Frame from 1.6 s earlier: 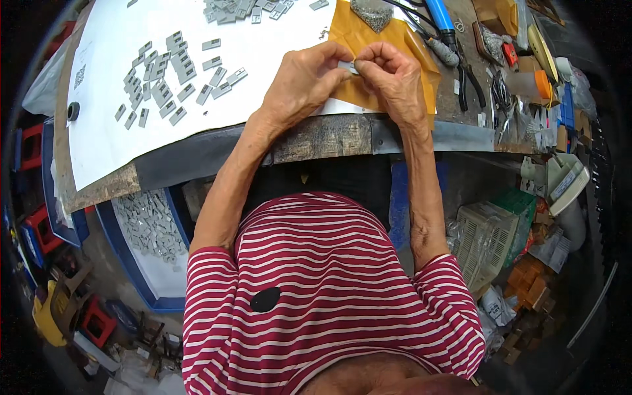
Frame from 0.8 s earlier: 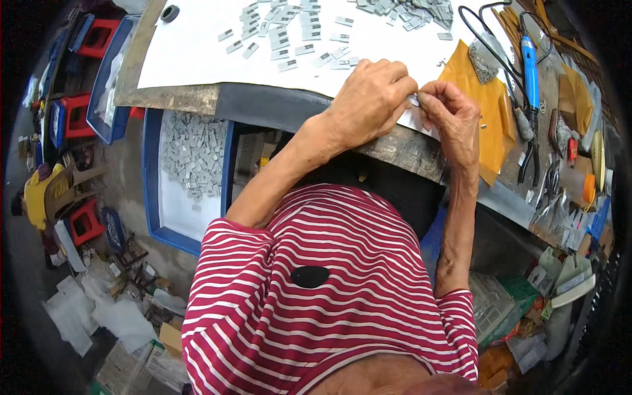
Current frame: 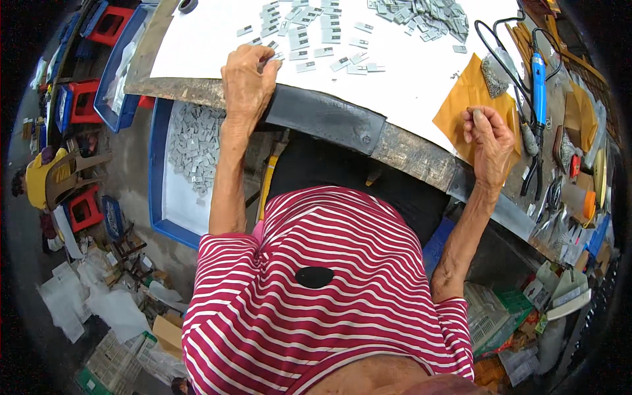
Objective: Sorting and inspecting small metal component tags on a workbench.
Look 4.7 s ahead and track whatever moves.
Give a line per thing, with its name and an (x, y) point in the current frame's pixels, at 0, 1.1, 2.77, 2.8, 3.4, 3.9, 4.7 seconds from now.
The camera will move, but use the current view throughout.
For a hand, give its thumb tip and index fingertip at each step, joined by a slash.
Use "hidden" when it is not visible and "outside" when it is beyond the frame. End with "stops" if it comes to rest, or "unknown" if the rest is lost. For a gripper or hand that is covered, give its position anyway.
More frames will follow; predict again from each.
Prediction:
small grey rectangular tag: (278, 57) (272, 45) (277, 46) stops
small grey rectangular tag: hidden hidden hidden hidden hidden (465, 78) (460, 106)
tiny metal pin: hidden (494, 140) (489, 137) (491, 138) (492, 138) (496, 142) (469, 117)
left hand: (278, 60)/(271, 51) (267, 52)/(265, 46) (464, 46)/(462, 42) (463, 46)/(462, 42) (460, 47)/(460, 43) (469, 78)/(469, 69) (461, 103)/(465, 102)
right hand: (483, 114)/(475, 110) (502, 144)/(499, 141) (495, 138)/(497, 140) (495, 138)/(498, 140) (498, 137)/(500, 135) (507, 136)/(509, 133) (476, 121)/(476, 116)

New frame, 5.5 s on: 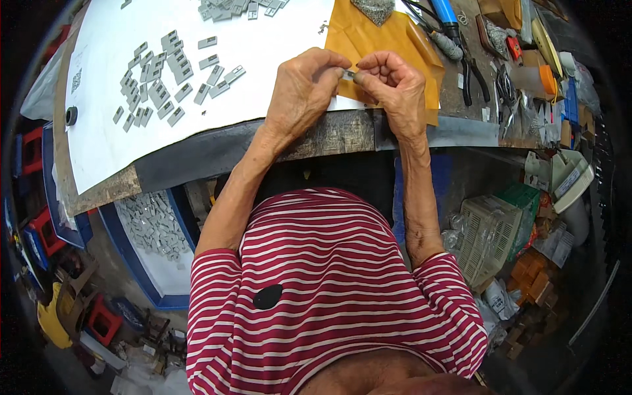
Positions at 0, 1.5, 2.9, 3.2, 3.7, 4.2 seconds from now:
small grey rectangular tag: (347, 74) (352, 78) (356, 59) (360, 61) (359, 59) (347, 55)
left hand: (340, 69)/(345, 63) (351, 80)/(355, 72) (337, 71)/(355, 58) (342, 72)/(358, 56) (345, 71)/(355, 59) (336, 65)/(338, 52)
right hand: (358, 75)/(361, 66) (367, 76)/(363, 75) (374, 66)/(357, 57) (374, 65)/(356, 54) (369, 66)/(356, 58) (367, 65)/(354, 56)

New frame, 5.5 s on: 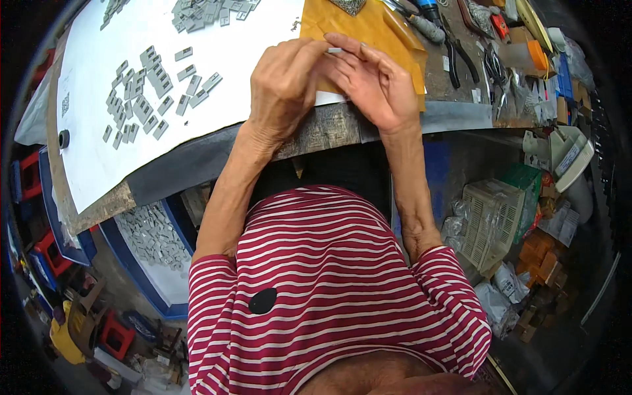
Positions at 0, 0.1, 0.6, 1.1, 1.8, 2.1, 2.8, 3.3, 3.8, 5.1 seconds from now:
small grey rectangular tag: (333, 51) (333, 51) (334, 51) (315, 41) (315, 47) (308, 46) (311, 46) (314, 45) (318, 48) (318, 55)
left hand: (314, 66)/(323, 48) (314, 65)/(322, 47) (316, 60)/(323, 49) (303, 50)/(302, 42) (303, 55)/(304, 47) (302, 52)/(304, 48) (302, 49)/(309, 50) (302, 48)/(307, 48) (311, 51)/(311, 51) (311, 55)/(313, 52)
right hand: (368, 46)/(331, 37) (364, 49)/(332, 39) (346, 60)/(331, 46) (340, 59)/(325, 45) (333, 60)/(331, 45) (336, 55)/(337, 40) (336, 51)/(341, 34) (335, 49)/(333, 32) (331, 48)/(329, 32) (344, 47)/(344, 45)

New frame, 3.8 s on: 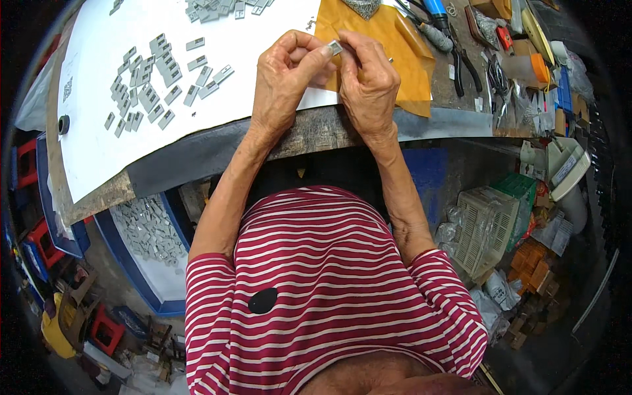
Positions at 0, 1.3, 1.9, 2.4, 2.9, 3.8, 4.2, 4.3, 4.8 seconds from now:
small grey rectangular tag: (333, 48) (332, 55) (337, 60) (337, 63) (336, 68) (341, 65) (348, 71) (349, 72) (339, 65)
left hand: (328, 51)/(326, 50) (325, 55)/(327, 53) (327, 59)/(330, 57) (328, 58)/(333, 60) (328, 62)/(333, 65) (338, 73)/(338, 61) (341, 73)/(341, 60) (342, 75)/(342, 62) (328, 73)/(329, 60)
right hand: (345, 49)/(345, 33) (358, 49)/(357, 48) (354, 56)/(351, 57) (349, 62)/(348, 64) (346, 63)/(347, 62) (355, 61)/(354, 63) (358, 65)/(355, 67) (358, 66)/(355, 68) (368, 60)/(360, 61)

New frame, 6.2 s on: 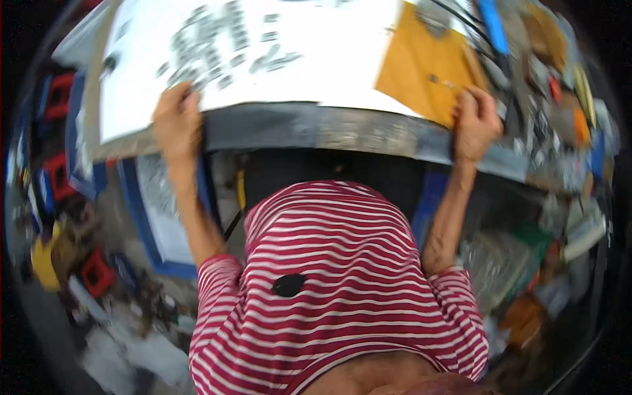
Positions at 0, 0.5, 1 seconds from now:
right hand: (464, 92)/(464, 90) (450, 90)/(452, 86) (444, 87)/(449, 86)

